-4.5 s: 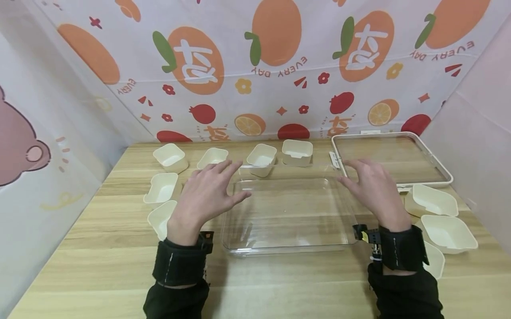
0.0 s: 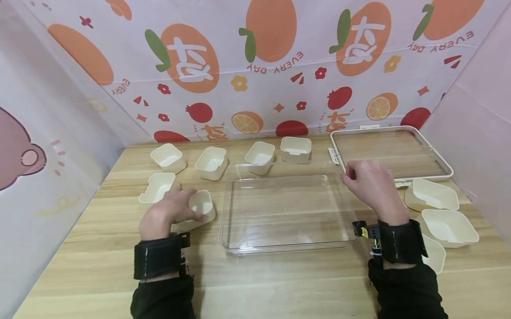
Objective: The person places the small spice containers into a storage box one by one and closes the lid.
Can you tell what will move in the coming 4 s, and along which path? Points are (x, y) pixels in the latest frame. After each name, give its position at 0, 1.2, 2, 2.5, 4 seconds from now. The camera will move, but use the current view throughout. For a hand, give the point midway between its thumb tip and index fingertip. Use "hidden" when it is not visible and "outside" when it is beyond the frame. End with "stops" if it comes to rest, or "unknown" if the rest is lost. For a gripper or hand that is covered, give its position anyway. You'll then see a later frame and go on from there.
small cream spice container: (196, 209) (195, 187) (254, 178) (253, 187) (245, 181)
left hand: (186, 208) (185, 186) (241, 179) (240, 189) (197, 154)
right hand: (333, 180) (333, 193) stops

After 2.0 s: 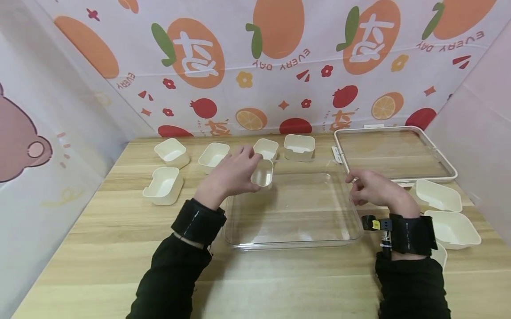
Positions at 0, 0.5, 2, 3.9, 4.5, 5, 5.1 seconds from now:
small cream spice container: (258, 175) (256, 184) (247, 178) stops
small cream spice container: (164, 185) (164, 185) (164, 185) (174, 183) stops
left hand: (245, 176) (243, 185) (201, 149) (160, 195) (166, 174) (157, 181) (155, 181)

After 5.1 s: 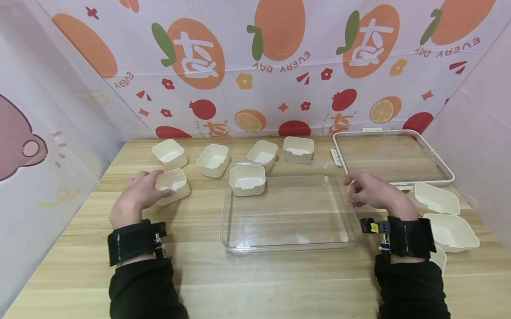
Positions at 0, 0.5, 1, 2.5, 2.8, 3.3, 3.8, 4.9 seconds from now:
small cream spice container: (172, 187) (173, 188) (173, 188) (143, 156) (165, 148) (241, 147) (276, 157) (284, 175)
left hand: (152, 183) (150, 191) (151, 192) (127, 163) (146, 156) (218, 153) (254, 161) (263, 175)

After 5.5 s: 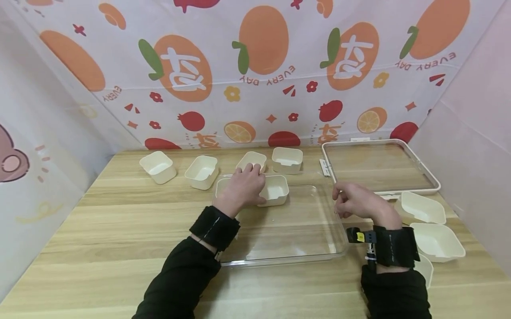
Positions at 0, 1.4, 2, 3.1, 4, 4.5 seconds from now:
small cream spice container: (158, 167) hidden (166, 168) (168, 169) (174, 170) (174, 169)
left hand: (248, 194) (164, 149) (150, 154) (159, 165) (156, 172) (159, 171)

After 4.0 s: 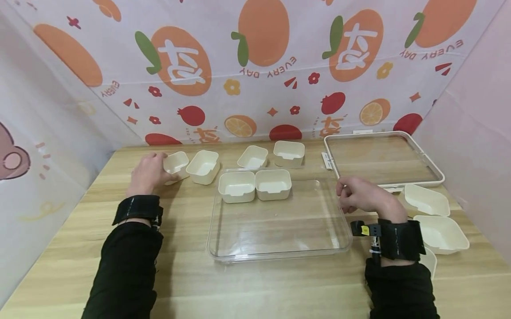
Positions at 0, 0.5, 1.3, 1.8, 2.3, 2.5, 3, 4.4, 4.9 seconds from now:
small cream spice container: (175, 166) (175, 165) (177, 163) (178, 152) (176, 142) (183, 135) (207, 127) (278, 146) (297, 157)
left hand: (157, 168) (160, 167) (158, 171) (159, 160) (155, 148) (160, 141) (182, 131) (254, 149) (273, 162)

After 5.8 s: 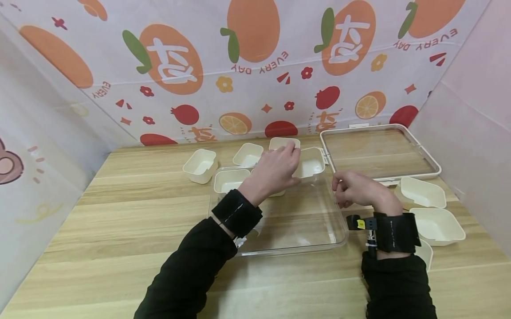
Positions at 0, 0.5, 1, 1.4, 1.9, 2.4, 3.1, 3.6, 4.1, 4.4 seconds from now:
small cream spice container: (307, 164) (308, 173) (308, 176) (307, 178) stops
left hand: (283, 170) (287, 173) (286, 177) (283, 181) (281, 183) (281, 183) (270, 160) (237, 147) (211, 146) (198, 148)

